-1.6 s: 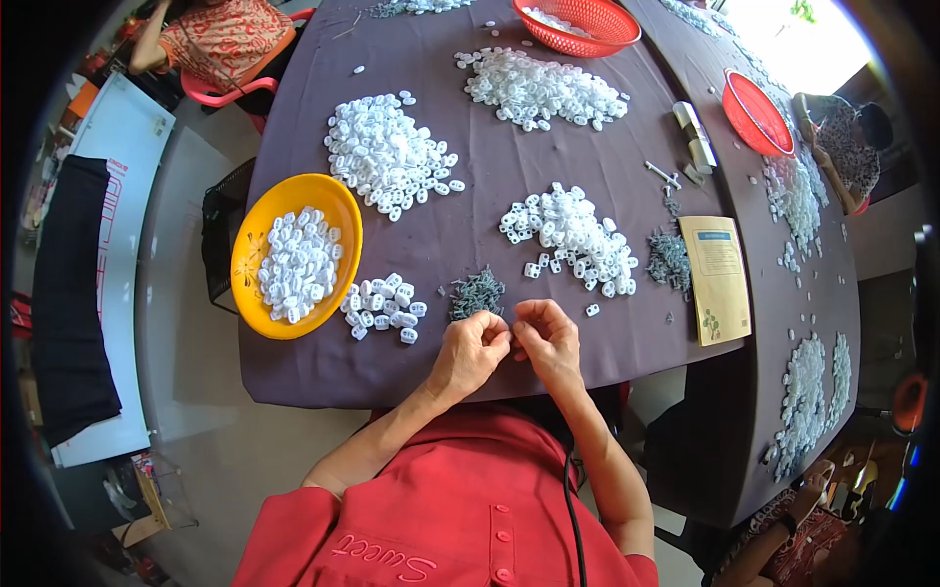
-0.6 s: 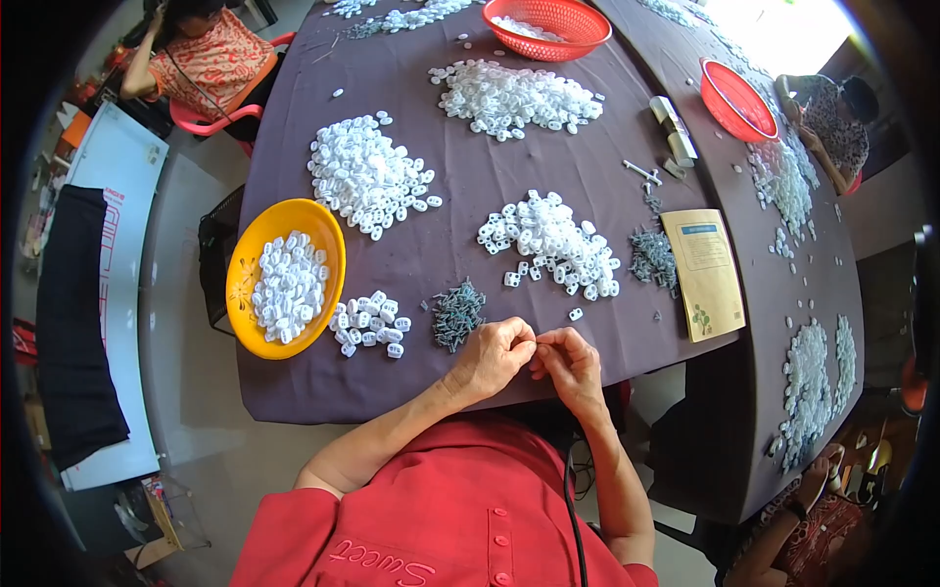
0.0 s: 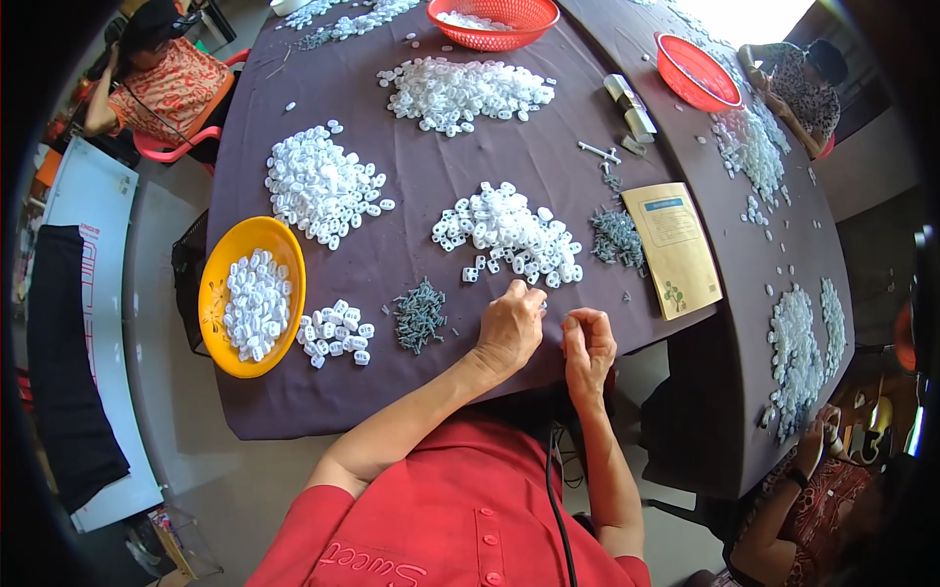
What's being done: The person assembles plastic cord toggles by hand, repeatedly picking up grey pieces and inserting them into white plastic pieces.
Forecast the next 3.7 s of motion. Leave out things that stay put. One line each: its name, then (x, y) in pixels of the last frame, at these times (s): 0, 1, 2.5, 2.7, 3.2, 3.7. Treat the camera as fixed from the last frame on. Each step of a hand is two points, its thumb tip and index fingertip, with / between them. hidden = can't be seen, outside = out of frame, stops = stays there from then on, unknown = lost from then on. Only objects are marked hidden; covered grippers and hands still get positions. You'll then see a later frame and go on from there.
small white plastic toggle piece: (542, 307) (498, 316) (489, 336) (488, 336) hidden hidden
left hand: (543, 310)/(541, 299) (497, 319)/(496, 321) (486, 332)/(489, 335) (485, 333)/(487, 337) stops
right hand: (570, 317)/(571, 315) (507, 315)/(507, 309) (502, 330)/(502, 330) (502, 330)/(501, 331) stops

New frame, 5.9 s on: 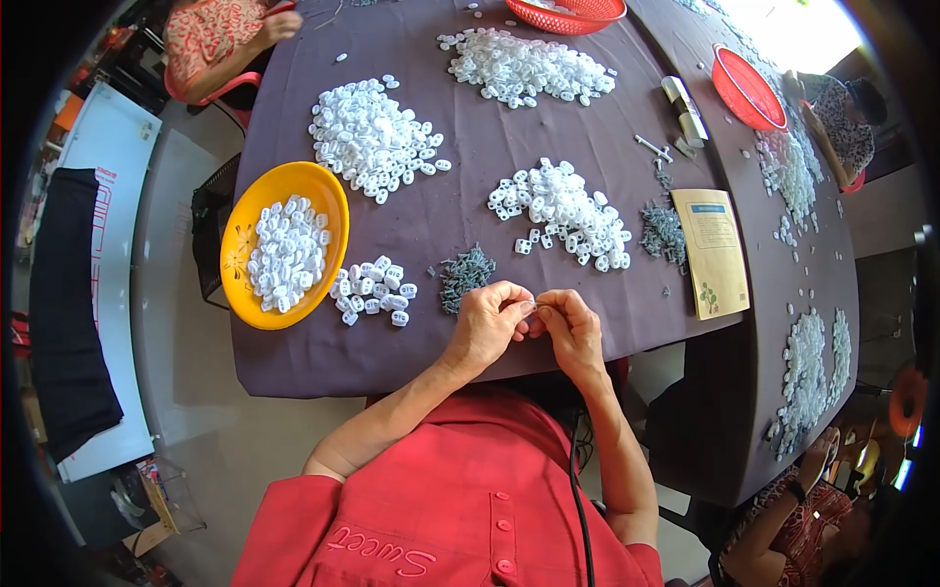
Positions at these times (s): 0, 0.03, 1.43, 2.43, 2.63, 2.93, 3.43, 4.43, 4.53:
small grey insert: hidden hidden (529, 312) (540, 306) (540, 302) (531, 296) (534, 301) (546, 301) (546, 300)
right hand: (543, 308)/(542, 303) (544, 307)/(542, 302) (545, 316)/(541, 309) (607, 275)/(608, 264) (583, 256)/(588, 248) (569, 251)/(576, 248) (553, 295)/(558, 293) (562, 297)/(556, 286) (562, 297)/(558, 282)

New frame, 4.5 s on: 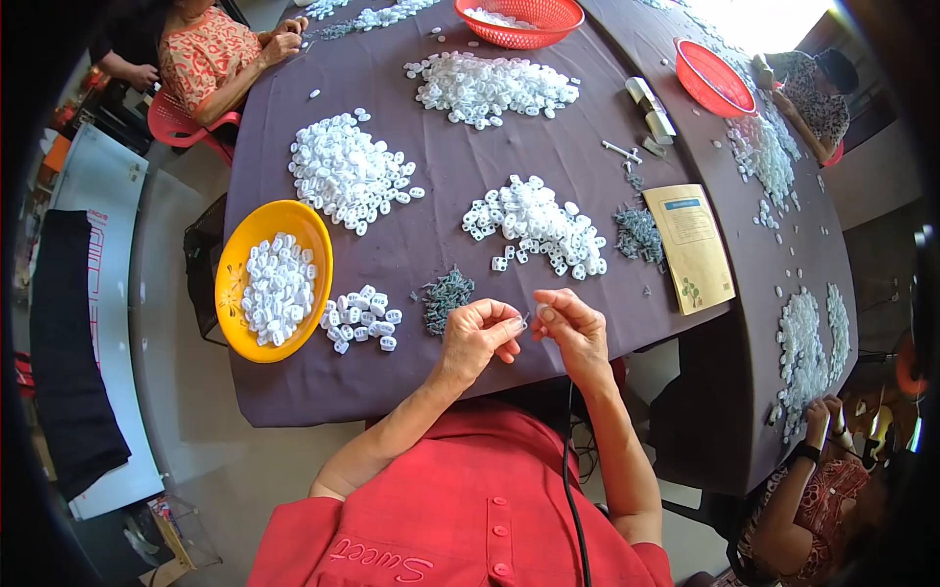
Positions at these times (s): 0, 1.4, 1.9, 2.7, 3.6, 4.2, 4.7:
white plastic toggle shell: (542, 308) (523, 316) (521, 313) (524, 315) (519, 315) (531, 308) (527, 315)
right hand: (542, 309)/(537, 295) (530, 320)/(523, 307) (518, 332)/(519, 301) (520, 322)/(520, 298) (525, 322)/(522, 300) (538, 310)/(535, 301) (536, 313)/(530, 306)

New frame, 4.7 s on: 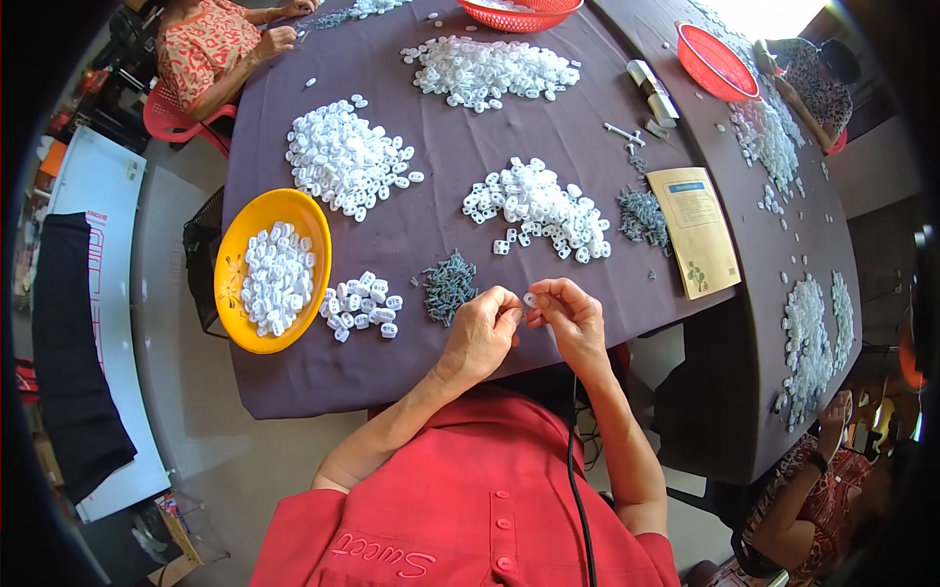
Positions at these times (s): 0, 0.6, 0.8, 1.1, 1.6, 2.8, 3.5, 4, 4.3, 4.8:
right hand: (539, 298)/(533, 291) (534, 302)/(528, 297) (534, 301)/(527, 296) (531, 301)/(526, 295) (517, 316)/(523, 292) (519, 312)/(526, 294) (517, 314)/(520, 299) stops

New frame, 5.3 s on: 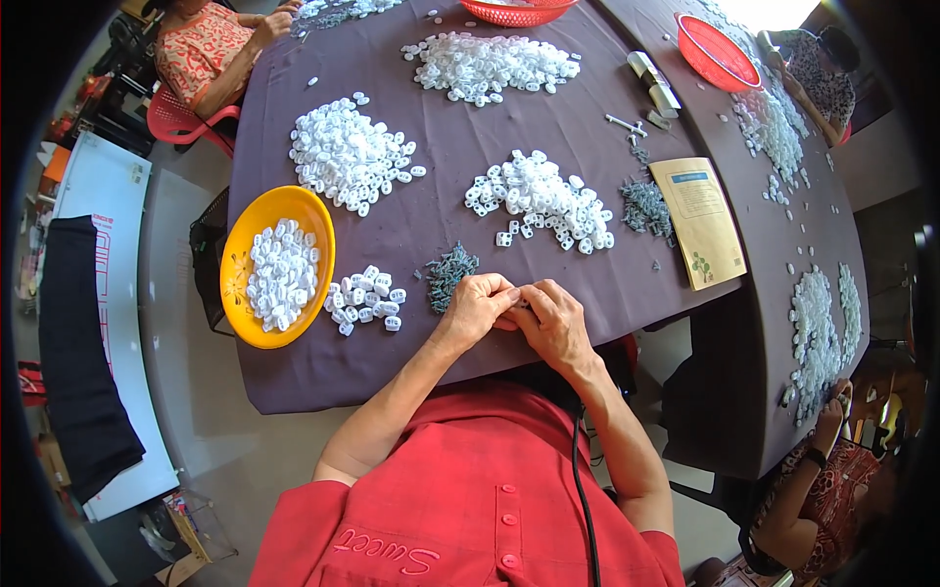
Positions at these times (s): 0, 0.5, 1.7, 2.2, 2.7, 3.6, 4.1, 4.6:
white plastic toggle shell: hidden hidden (522, 298) (506, 309) hidden hidden hidden hidden
right hand: (516, 306)/(523, 293) (517, 307)/(523, 297) (527, 307)/(526, 288) (526, 318)/(526, 299) (495, 301)/(497, 292) (554, 287)/(555, 282) (567, 283)/(570, 278) (566, 283)/(567, 275)

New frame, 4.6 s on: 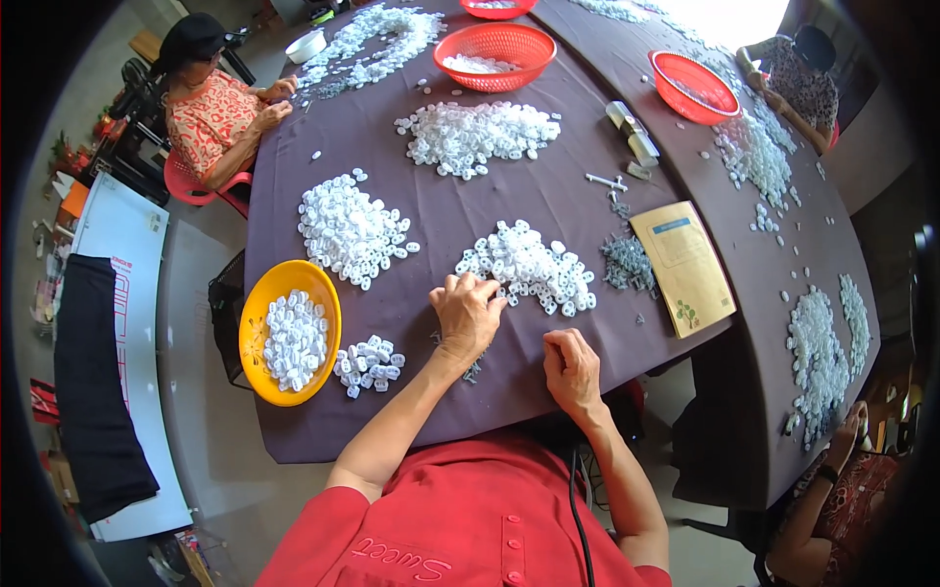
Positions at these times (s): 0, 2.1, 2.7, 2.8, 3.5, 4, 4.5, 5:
small white plastic toggle piece: hidden (508, 359) (509, 360) (508, 362) (460, 356) (467, 356) (478, 344) (492, 341)
white plastic toggle shell: hidden hidden hidden hidden hidden hidden (508, 321) (501, 340)
left hand: (502, 301)/(495, 289) (505, 357)/(513, 358) (509, 362)/(513, 364) (508, 364)/(511, 368) (457, 353)/(460, 355) (465, 354)/(468, 357) (471, 342)/(476, 342) (481, 338)/(487, 336)
right hand: (552, 347)/(552, 340) (522, 360)/(516, 353) (520, 362)/(513, 353) (519, 365)/(513, 352) (528, 316)/(525, 311) (510, 289)/(500, 278) (515, 318)/(510, 305) (509, 341)/(505, 335)

